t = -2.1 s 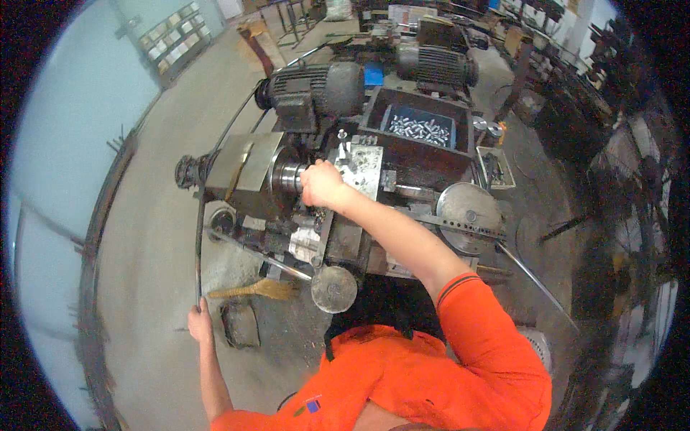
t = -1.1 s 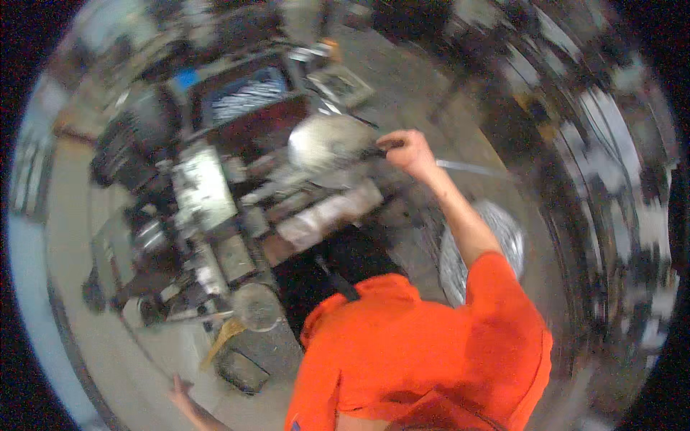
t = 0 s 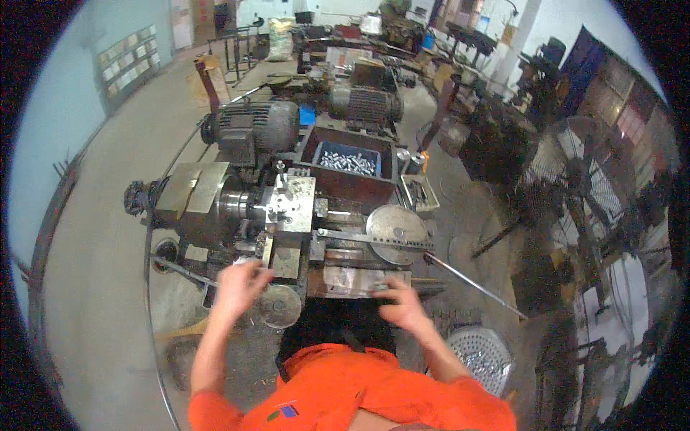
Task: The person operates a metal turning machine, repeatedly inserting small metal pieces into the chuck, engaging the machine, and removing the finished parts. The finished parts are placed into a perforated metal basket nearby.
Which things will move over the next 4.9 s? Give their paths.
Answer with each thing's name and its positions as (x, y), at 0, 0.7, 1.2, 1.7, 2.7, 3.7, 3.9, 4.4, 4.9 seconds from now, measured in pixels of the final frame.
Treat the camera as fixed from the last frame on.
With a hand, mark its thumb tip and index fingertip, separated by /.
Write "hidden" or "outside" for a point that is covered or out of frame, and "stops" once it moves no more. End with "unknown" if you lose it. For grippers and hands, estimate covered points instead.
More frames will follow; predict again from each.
long curved steel clamping lever: (149, 312) (149, 312) (145, 316) (118, 300) (125, 307) stops
steel feed lever on large disc: (474, 284) (474, 284) hidden hidden (467, 277) (413, 320) (434, 311) (473, 272) (477, 275)
small metal cylinder: (381, 287) (271, 268) (251, 210) stops
left hand: (266, 277)/(257, 272) (270, 269)/(272, 277) (158, 340)/(146, 338) (116, 332)/(113, 330) (194, 300)/(188, 293) (178, 266)/(183, 274) (176, 271)/(181, 280) (174, 281)/(181, 288) (220, 307)/(212, 306)
right hand: (384, 312)/(379, 296) (293, 288)/(278, 277) (260, 217)/(255, 213) (256, 216)/(256, 213) (466, 281)/(469, 268) (410, 357)/(408, 352) (441, 339)/(442, 334) (451, 286)/(466, 265) (413, 320)/(412, 312)

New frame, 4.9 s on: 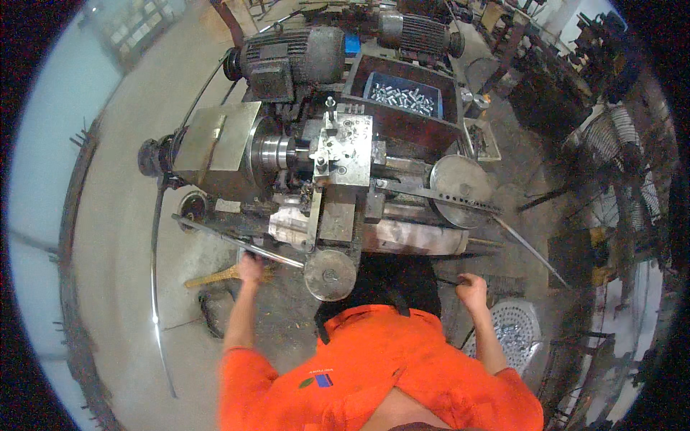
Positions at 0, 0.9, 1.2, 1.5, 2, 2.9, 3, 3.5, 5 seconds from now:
long curved steel clamping lever: (153, 269) (154, 278) (151, 259) (169, 257) (166, 248) (160, 225) (160, 230) (169, 238) (171, 252)
small metal cylinder: hidden hidden hidden hidden hidden hidden hidden (480, 283) (302, 153)
left hand: (257, 257)/(248, 256) (162, 295)/(151, 299) (159, 287)/(153, 295) (184, 298)/(175, 304) (183, 283)/(181, 283) (174, 261)/(172, 264) (172, 262)/(169, 267) (202, 278)/(191, 263) (194, 274)/(181, 259)
right hand: (463, 285)/(463, 276) (297, 174)/(300, 163) (296, 173)/(298, 164) (292, 173)/(294, 164) (393, 126)/(391, 110) (510, 317)/(512, 320) (510, 316)/(513, 318) (484, 294)/(485, 282) (318, 168)/(314, 162)

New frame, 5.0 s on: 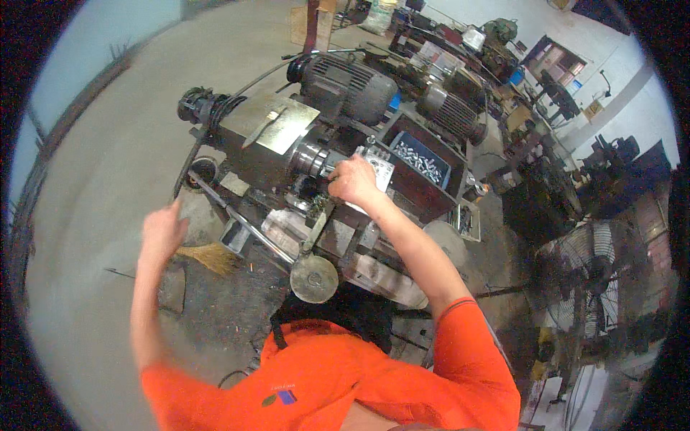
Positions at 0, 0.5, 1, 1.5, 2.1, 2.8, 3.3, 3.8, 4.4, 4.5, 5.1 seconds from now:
long curved steel clamping lever: (178, 194) (166, 220) (134, 195) (141, 204) (141, 204) (141, 204) (141, 204) (141, 204) (141, 204) (141, 204) (131, 193)
steel feed lever on large disc: (486, 323) (486, 323) (486, 323) (486, 323) (460, 332) (414, 332) (484, 324) stops
lathe carriage with shiny tool block: (375, 175) (375, 175) (375, 175) (375, 175) (367, 181) (360, 178) (367, 182) stops
left hand: (189, 225)/(183, 205) (161, 256)/(152, 252) (121, 214)/(117, 209) (219, 244)/(216, 233) (209, 190)/(211, 200) (214, 194)/(214, 197) (219, 193)/(220, 201) (228, 235)/(220, 239) (228, 242)/(217, 237) (205, 227)/(200, 220) (125, 217)/(114, 223)
right hand: (340, 188)/(337, 182) (328, 182)/(328, 178) (329, 185)/(327, 177) (431, 277)/(431, 262) (457, 349)/(462, 348) (399, 359)/(400, 353) (475, 323)/(493, 312) (411, 339)/(416, 330) (419, 258)/(420, 241) (378, 213)/(376, 196) (314, 178)/(317, 173)

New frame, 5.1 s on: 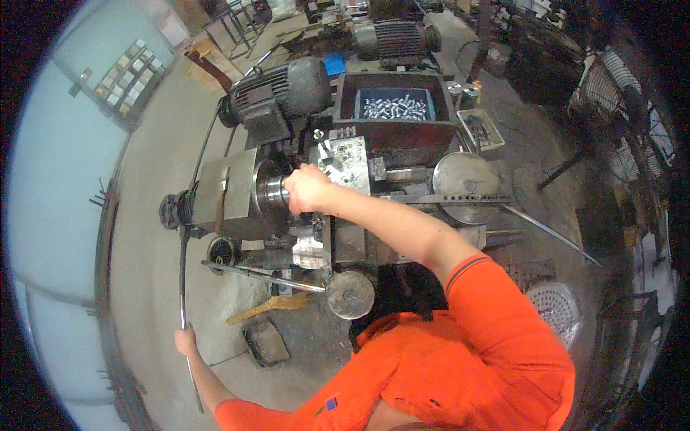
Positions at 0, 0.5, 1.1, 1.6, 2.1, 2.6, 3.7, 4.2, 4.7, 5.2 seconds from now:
long curved steel clamping lever: (182, 302) (204, 295) (212, 311) (212, 311) (212, 311) (212, 311) (206, 294) (209, 308) (193, 310) (193, 310)
small metal cylinder: hidden hidden hidden hidden hidden (450, 256) hidden hidden (307, 187) (307, 187)
left hand: (189, 322)/(184, 332) (225, 331)/(218, 336) (276, 284)/(267, 274) (296, 249)/(293, 250) (296, 257)/(295, 249) (360, 243)/(368, 249) (226, 298)/(216, 294) (209, 340)/(207, 342) (193, 305)/(187, 304) (272, 285)/(267, 280)
right hand: (300, 202)/(301, 194) (304, 198)/(304, 191) (417, 171)/(410, 152) (567, 304)/(567, 304) (542, 309)/(543, 312) (469, 268)/(454, 259) (321, 203)/(316, 195) (321, 196)/(317, 191) (330, 205)/(319, 194) (512, 226)/(511, 207)

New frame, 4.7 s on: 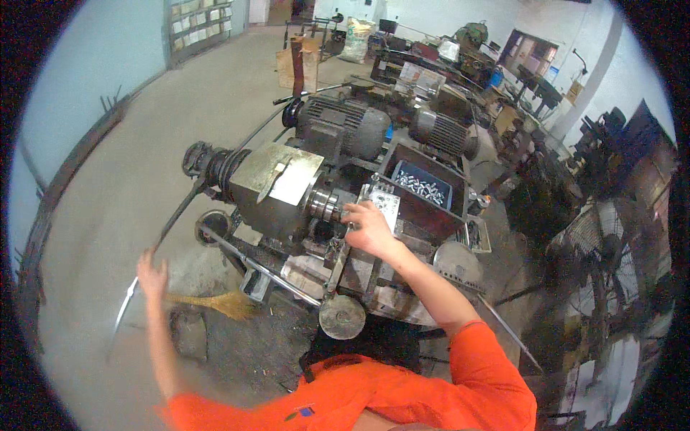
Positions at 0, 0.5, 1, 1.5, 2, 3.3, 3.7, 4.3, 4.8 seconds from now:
long curved steel clamping lever: (149, 256) (149, 256) (149, 256) (149, 256) (149, 256) (149, 256) (154, 246) (181, 251) (179, 247)
steel feed lever on large disc: (510, 332) (509, 327) (478, 346) (442, 349) (498, 327) (508, 326) stops
left hand: (158, 262)/(152, 257) (236, 286)/(234, 278) (223, 247)/(224, 255) (230, 245)/(231, 257) (240, 248)/(239, 255) (216, 278)/(211, 270) (151, 279)/(139, 281) (186, 292)/(174, 293) (186, 279)/(183, 278)
right hand: (353, 237)/(347, 224) (478, 310)/(481, 295) (479, 365)/(483, 363) (430, 378)/(428, 372) (501, 337)/(511, 328) (386, 246)/(384, 230) (330, 227)/(334, 220) (337, 223)/(339, 218) (415, 235)/(414, 218)

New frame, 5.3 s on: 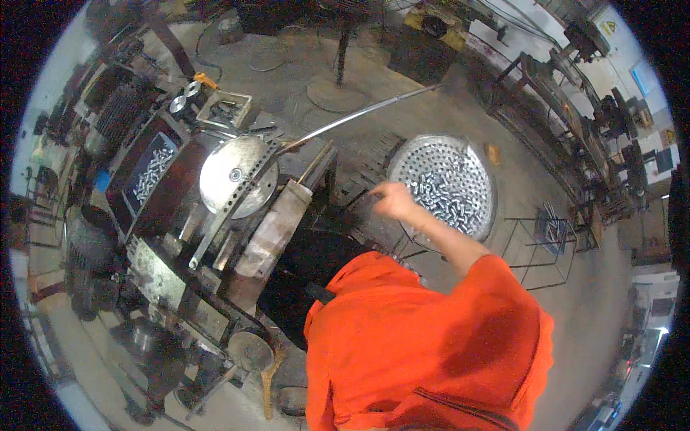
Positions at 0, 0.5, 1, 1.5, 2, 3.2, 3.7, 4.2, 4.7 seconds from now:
steel feed lever on large disc: (361, 112) (361, 112) (361, 112) (361, 112) (361, 112) (361, 112) (361, 112) (358, 111) (354, 192)
lathe carriage with shiny tool block: (156, 275) (156, 275) (156, 275) (156, 275) (156, 275) (156, 275) (156, 275) (174, 251) (163, 271)
small metal cylinder: hidden hidden (282, 228) (213, 343) (175, 351) hidden (150, 325) (150, 325) hidden
left hand: outside/(217, 430) outside (199, 381)/(187, 374) (219, 333)/(228, 334) (197, 375)/(186, 371) outside (248, 373)/(238, 375) (220, 398)/(218, 399) (198, 398)/(207, 395)
right hand: (376, 207)/(373, 194) (434, 184)/(433, 179) (317, 244)/(293, 236) (252, 335)/(234, 337) (199, 338)/(186, 340) (161, 315)/(156, 312) (243, 231)/(223, 226) (378, 119)/(372, 104) (389, 213)/(384, 209)

